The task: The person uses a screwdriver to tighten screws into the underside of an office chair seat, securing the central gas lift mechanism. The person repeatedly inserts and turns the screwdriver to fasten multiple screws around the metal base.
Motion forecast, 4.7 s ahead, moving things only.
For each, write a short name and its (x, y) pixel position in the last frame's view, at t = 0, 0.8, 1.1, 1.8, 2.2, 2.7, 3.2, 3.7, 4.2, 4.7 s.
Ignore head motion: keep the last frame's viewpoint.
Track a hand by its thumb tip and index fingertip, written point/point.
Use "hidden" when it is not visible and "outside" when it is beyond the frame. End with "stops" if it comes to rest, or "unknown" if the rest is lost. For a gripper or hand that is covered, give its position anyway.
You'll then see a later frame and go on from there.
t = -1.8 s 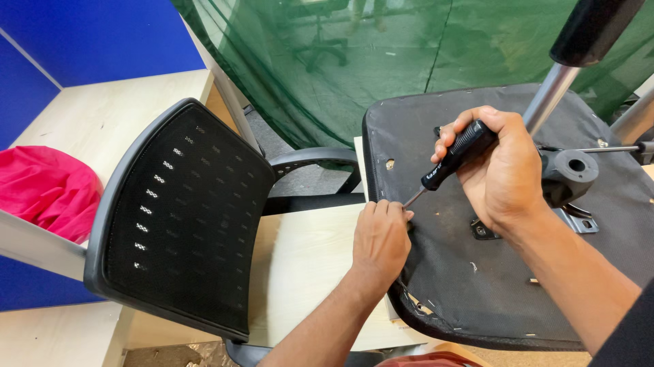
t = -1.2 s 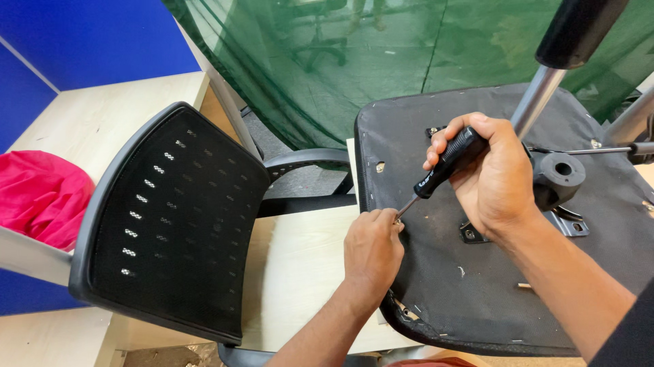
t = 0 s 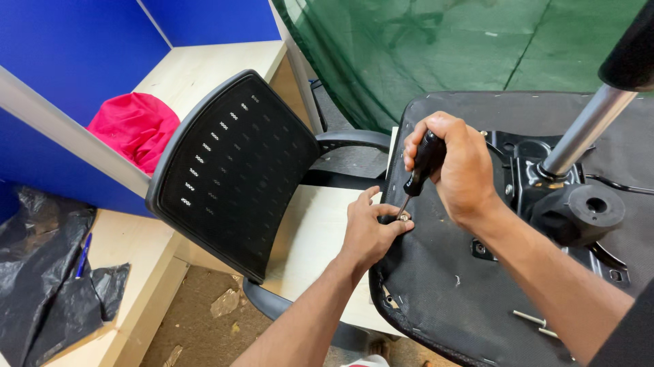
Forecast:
black-handled screwdriver: (419, 174) (412, 171) (409, 170) (399, 173) (405, 174) (398, 174) (396, 174) (403, 175) (402, 177) (422, 184)
right hand: (439, 116)/(416, 142) (437, 110)/(414, 135) (434, 106)/(413, 133) (420, 115)/(403, 132) (431, 107)/(402, 139) (409, 120)/(386, 146) (410, 136)/(390, 138) (430, 124)/(396, 143) (411, 141)/(397, 142) (454, 143)/(425, 147)

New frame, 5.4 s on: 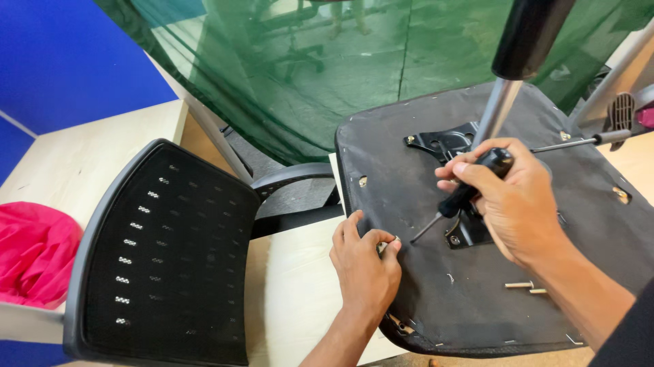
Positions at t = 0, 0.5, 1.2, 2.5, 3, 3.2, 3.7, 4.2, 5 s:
black-handled screwdriver: (459, 198) (628, 209) outside outside outside outside outside outside outside
silver screw: (394, 241) (496, 274) stops
silver screw: (620, 193) (620, 193) (620, 193) (615, 227) (619, 217) (605, 216) stops
left hand: (396, 244)/(391, 244) (440, 255)/(424, 225) (436, 248)/(423, 224) (610, 236)/(602, 220) (600, 226)/(598, 219) (594, 222)/(588, 216) stops
right hand: (463, 165)/(474, 153) outside outside outside outside outside outside outside outside

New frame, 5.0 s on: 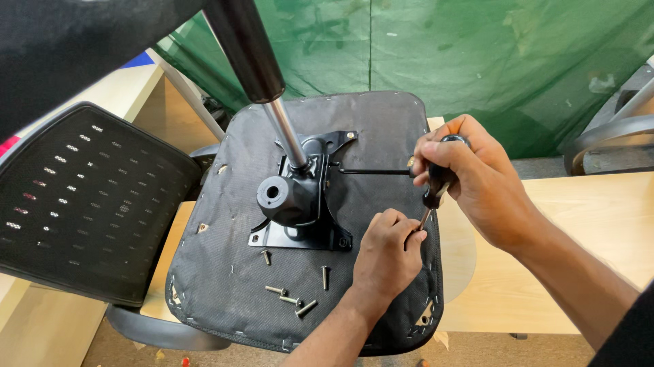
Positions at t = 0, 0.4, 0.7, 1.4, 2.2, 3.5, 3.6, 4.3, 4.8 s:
right hand: (438, 145)/(437, 149) (458, 133)/(451, 137) (473, 146)/(436, 150) (437, 137)/(429, 144) (450, 128)/(425, 147) (459, 129)/(427, 148) (459, 128)/(429, 150) (448, 142)/(427, 149) (451, 128)/(423, 150)

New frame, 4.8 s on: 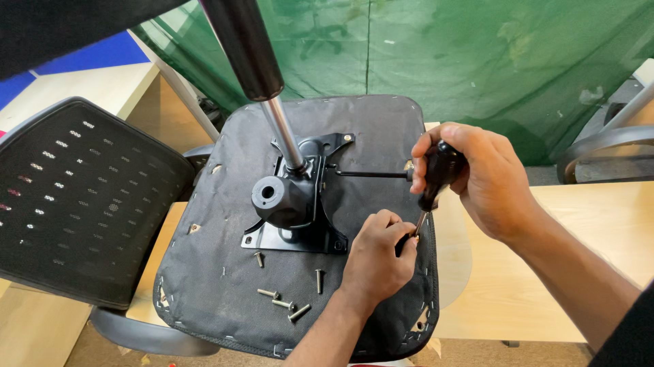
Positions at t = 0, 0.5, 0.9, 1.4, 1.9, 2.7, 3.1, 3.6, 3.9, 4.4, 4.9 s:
right hand: (452, 131)/(423, 153) (441, 147)/(431, 154) (439, 138)/(426, 152) (453, 129)/(441, 142) (447, 145)/(424, 156) (434, 149)/(414, 155) (460, 138)/(431, 156) (462, 147)/(440, 151) (460, 141)/(434, 148) (455, 131)/(426, 147) (444, 141)/(411, 166)

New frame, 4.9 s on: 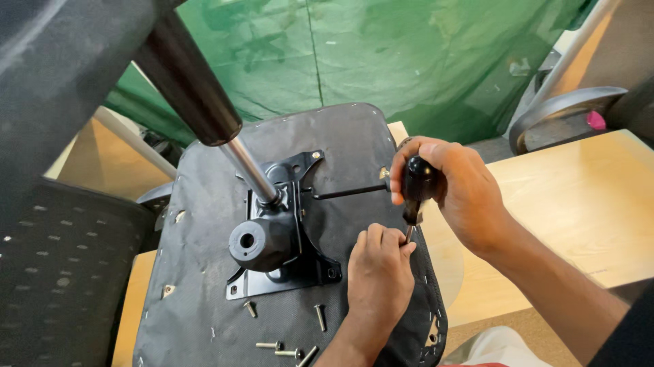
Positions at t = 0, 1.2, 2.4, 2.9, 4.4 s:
black-handled screwdriver: (414, 200) (438, 197) (419, 193) (415, 200) (415, 202)
right hand: (433, 147)/(401, 175) (474, 135)/(440, 157) (437, 136)/(410, 155) (432, 143)/(408, 166) (430, 144)/(402, 170)

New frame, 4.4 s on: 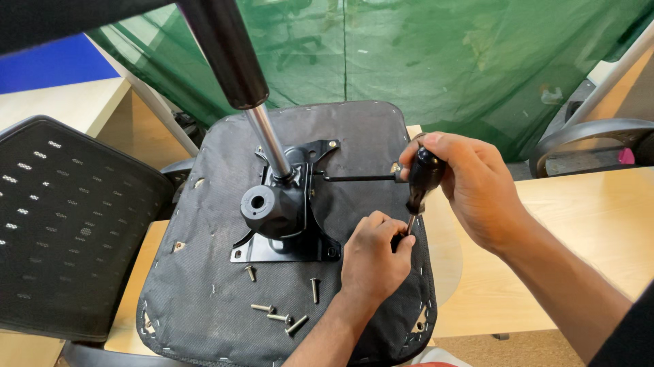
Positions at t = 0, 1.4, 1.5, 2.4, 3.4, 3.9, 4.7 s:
black-handled screwdriver: (418, 191) (423, 189) (423, 189) (414, 190) (431, 193) (427, 190) (421, 191)
right hand: (437, 137)/(409, 161) (447, 131)/(422, 150) (446, 130)/(419, 154) (429, 143)/(410, 150) (463, 129)/(432, 155) (448, 132)/(431, 151) (437, 142)/(429, 152)

